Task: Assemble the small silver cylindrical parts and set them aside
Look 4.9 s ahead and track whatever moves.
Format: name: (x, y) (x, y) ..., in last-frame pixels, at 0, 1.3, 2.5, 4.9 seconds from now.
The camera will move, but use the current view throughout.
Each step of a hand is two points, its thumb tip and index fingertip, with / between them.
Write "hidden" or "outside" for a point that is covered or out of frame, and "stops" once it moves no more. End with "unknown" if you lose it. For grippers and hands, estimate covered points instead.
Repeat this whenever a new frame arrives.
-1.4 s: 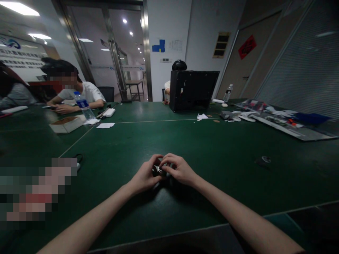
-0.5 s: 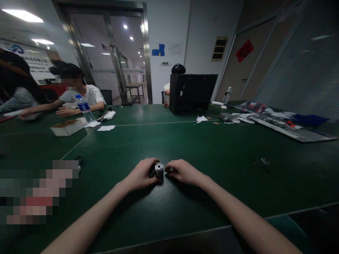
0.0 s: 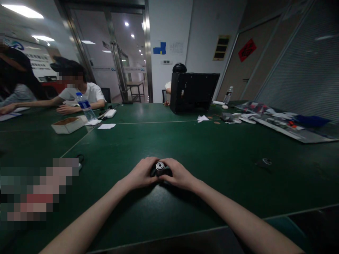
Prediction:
silver cylindrical motor housing: (160, 169) hidden (296, 182) (296, 182)
right hand: (162, 177)/(159, 164) (260, 166)/(270, 156) (165, 170)/(163, 171) unknown

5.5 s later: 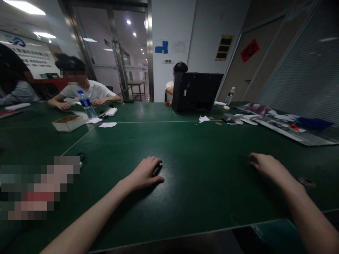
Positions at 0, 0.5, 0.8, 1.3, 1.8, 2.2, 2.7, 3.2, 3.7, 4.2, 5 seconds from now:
silver cylindrical motor with end cap: (254, 163) (175, 171) (170, 171) (169, 173) (168, 172) stops
left hand: (165, 180)/(164, 163) (164, 180)/(164, 165) (164, 179)/(164, 166) (164, 179)/(164, 167) (164, 178)/(164, 169) (162, 176)/(165, 168) stops
right hand: (251, 163)/(249, 160) (176, 176)/(167, 162) (168, 179)/(161, 161) (172, 178)/(165, 170) (168, 179)/(166, 170) (169, 181)/(166, 169) (169, 177)/(166, 169) stops

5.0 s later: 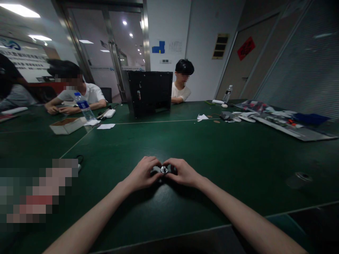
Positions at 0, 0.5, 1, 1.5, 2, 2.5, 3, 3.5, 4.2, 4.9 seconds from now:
right hand: (167, 176)/(163, 168) (168, 176)/(164, 166) (166, 175)/(162, 161) (166, 177)/(162, 162) (167, 176)/(162, 164) (167, 175)/(164, 168) stops

